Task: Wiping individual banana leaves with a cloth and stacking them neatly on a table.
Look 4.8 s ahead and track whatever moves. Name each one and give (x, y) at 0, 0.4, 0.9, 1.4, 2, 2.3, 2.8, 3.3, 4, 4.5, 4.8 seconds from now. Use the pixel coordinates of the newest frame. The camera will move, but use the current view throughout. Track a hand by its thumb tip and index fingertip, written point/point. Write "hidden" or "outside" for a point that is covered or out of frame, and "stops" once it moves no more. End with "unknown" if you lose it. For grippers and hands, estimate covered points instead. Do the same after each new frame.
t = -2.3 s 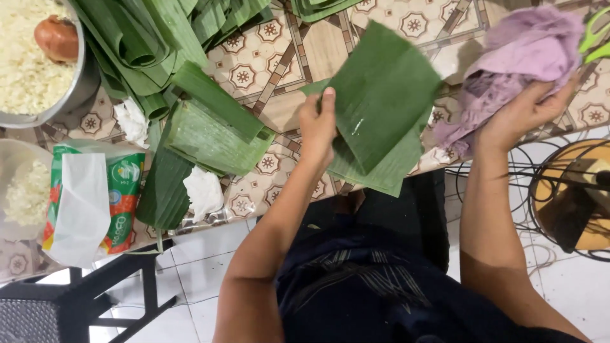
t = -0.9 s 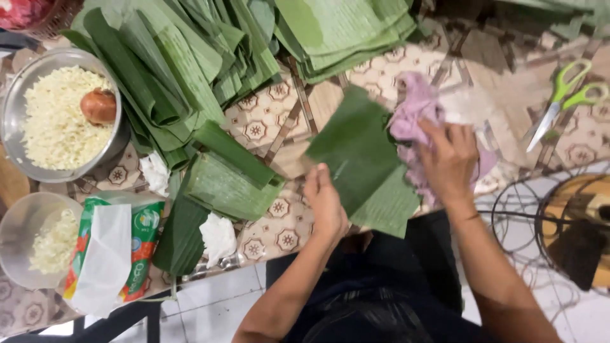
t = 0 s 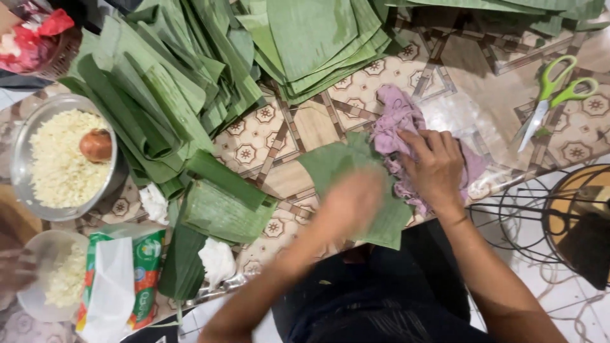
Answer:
purple cloth: (415, 138) (417, 134) (378, 158) (424, 133) (436, 140) (457, 132) (399, 149) (371, 177) (418, 125) (424, 133) (400, 144)
cut banana leaf piece: (343, 171) (356, 191) (352, 206) (353, 185) (354, 182) (356, 184) (346, 173) (385, 146) (304, 36) (303, 65) (303, 65)
cut banana leaf piece: hidden hidden hidden hidden hidden (373, 229) (373, 229) (373, 229) (373, 229) (366, 185) (361, 190)
left hand: (373, 191)/(378, 175) (366, 257)/(369, 240) (365, 256)/(371, 239) (410, 242)/(370, 225) (388, 226)/(372, 221) (329, 211)/(340, 198) (340, 192)/(335, 188) (338, 197)/(341, 190) (310, 40)/(299, 15) (389, 266)/(389, 243) (379, 244)/(377, 221)
right hand: (404, 151)/(403, 132) (399, 143)/(413, 134) (341, 168)/(337, 150) (432, 141)/(432, 117) (452, 145)/(455, 127) (480, 139)/(491, 125) (418, 154)/(402, 153) (347, 168)/(338, 158) (408, 128)/(404, 115) (403, 129)/(406, 120) (381, 163)/(395, 142)

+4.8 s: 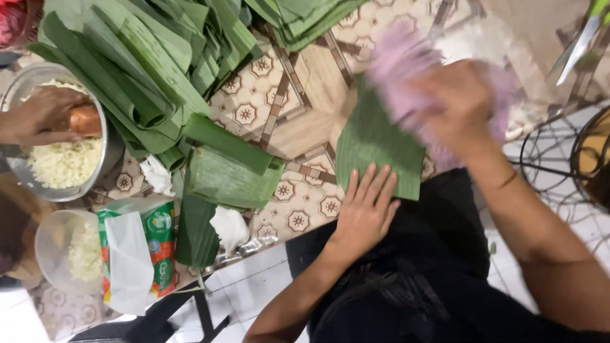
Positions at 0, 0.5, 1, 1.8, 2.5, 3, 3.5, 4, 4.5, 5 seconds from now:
purple cloth: (424, 86) (450, 70) (457, 75) (390, 137) (448, 74) (452, 76) (380, 158) (397, 127) (479, 79) (513, 92)
cut banana leaf piece: (376, 145) (379, 140) (378, 128) (406, 100) (307, 5) (307, 5) hidden hidden hidden hidden
cut banana leaf piece: hidden hidden hidden (377, 136) (377, 136) (377, 136) (392, 115) (389, 131) (379, 121) (377, 109)
left hand: (399, 201)/(397, 177) (400, 195)/(393, 170) (416, 173)/(389, 146) (351, 154)/(350, 147) (256, 53)/(231, 23) (423, 198)/(425, 177) (390, 215)/(395, 199) (403, 205)/(395, 187) (380, 176)/(381, 168) (339, 153)/(344, 167)
right hand: (402, 110)/(417, 84) (394, 68)/(389, 50) (457, 65)/(461, 45) (380, 141)/(370, 137) (430, 69)/(431, 55) (433, 79)/(433, 61) (355, 171)/(356, 174) (401, 125)/(396, 139) (515, 70)/(520, 60) (546, 66)/(539, 49)

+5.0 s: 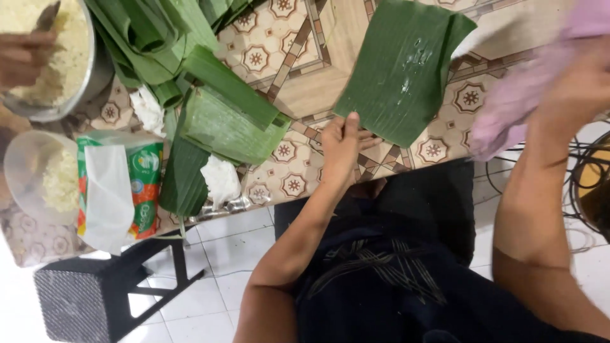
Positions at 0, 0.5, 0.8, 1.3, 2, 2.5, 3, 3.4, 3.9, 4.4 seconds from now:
purple cloth: (539, 86) (506, 54) (427, 57) (549, 89) (489, 66) (488, 63) (479, 70) (478, 99) stops
cut banana leaf piece: (402, 71) (396, 77) (382, 105) (322, 60) outside outside stops
large bunch of banana leaves: (157, 29) (157, 29) (157, 29) (157, 29) (157, 29) (157, 29) (157, 29) (88, 44) (49, 20) (95, 24)
left hand: (353, 114)/(355, 131) (351, 119)/(349, 137) (353, 119)/(349, 138) (300, 128)/(287, 127) outside (296, 8)/outside (251, 7)/outside outside outside outside
right hand: (580, 63)/(579, 42) (484, 32)/(476, 26) (432, 89)/(398, 64) (528, 81)/(539, 60) (461, 55)/(476, 30) (463, 56)/(476, 31) (465, 59)/(473, 35) (281, 70)/(286, 42) outside outside

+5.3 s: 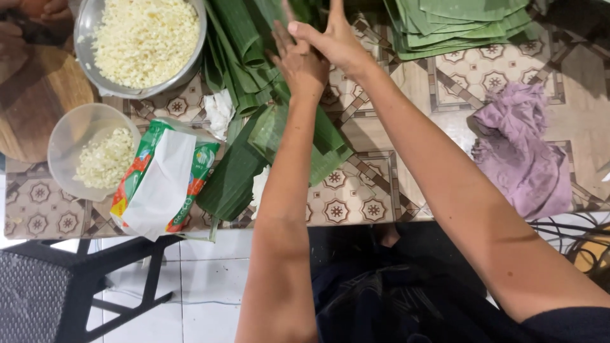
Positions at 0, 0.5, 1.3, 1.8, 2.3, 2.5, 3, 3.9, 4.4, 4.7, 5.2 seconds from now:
large bunch of banana leaves: (272, 38) (275, 20) (299, 70) (406, 123) (415, 137) (415, 137) (412, 130) (409, 121) (409, 123) (409, 121) (423, 118)
small bunch of curled banana leaf scraps: (315, 143) (315, 143) (315, 143) (315, 143) (315, 143) (315, 143) (340, 223) (233, 198) (179, 167) stops
left hand: (322, 51)/(290, 16) (245, 55)/(203, 78) (236, 48)/(230, 40) (313, 95)/(283, 89) (317, 154)/(301, 132) (327, 174)/(306, 150) (304, 207)/(296, 167) (174, 191)/(174, 169) (315, 111)/(267, 89) (333, 100)/(305, 94) (350, 110)/(353, 107)
right hand: (289, 30)/outside (311, 22)/outside unknown

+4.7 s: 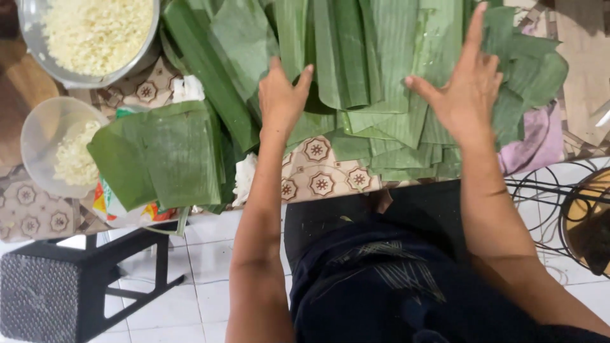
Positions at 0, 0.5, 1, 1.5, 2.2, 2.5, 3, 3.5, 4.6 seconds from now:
large bunch of banana leaves: (391, 81) (407, 77) (465, 95) (460, 99) (454, 103) (449, 102) (461, 103) (459, 102) (458, 98)
pile of long banana leaves with a rolled leaf: (224, 62) (224, 62) (224, 62) (224, 62) (224, 62) (224, 62) (224, 62) (224, 62) (250, 73)
left hand: (309, 66)/(280, 63) (330, 76)/(333, 72) (380, 99)/(371, 94) (441, 123)/(452, 97) (389, 109)/(411, 69) (428, 118)/(419, 112) (440, 147)/(435, 122) (371, 138)/(371, 101) (232, 104)/(228, 72)
right hand: (406, 80)/(488, 6) (452, 76)/(489, 46) (533, 106)/(576, 87) (550, 86)/(547, 68) (476, 89)/(483, 58) (493, 100)/(513, 71) (447, 116)/(444, 97) (431, 110)/(445, 58) (434, 102)/(447, 58)

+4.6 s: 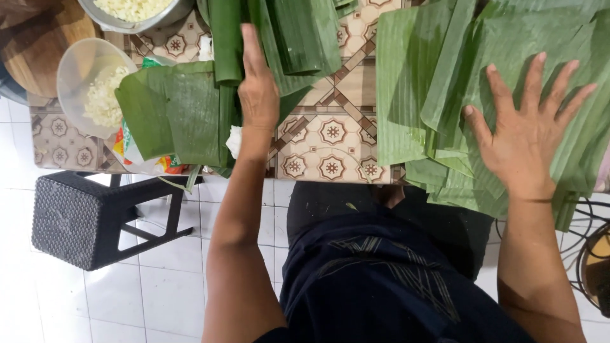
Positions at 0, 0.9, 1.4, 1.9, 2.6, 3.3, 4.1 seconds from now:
large bunch of banana leaves: (491, 105) (487, 105) (495, 114) (515, 117) (492, 114) (496, 96) (482, 107)
pile of long banana leaves with a rolled leaf: (276, 43) (278, 42) (271, 33) (278, 36) (278, 36) (277, 21) (258, 28)
left hand: (255, 72)/(253, 38) (297, 51)/(278, 55) (255, 16)/(265, 22) (488, 71)/(496, 59) (454, 186)/(468, 172) (332, 77)/(308, 19) (305, 33)/outside
right hand: (463, 104)/(489, 58) (464, 107)/(490, 61) (468, 110)/(492, 65) (470, 113)/(506, 68) (484, 99)/(489, 63) (484, 101)/(496, 66) (480, 101)/(491, 68)

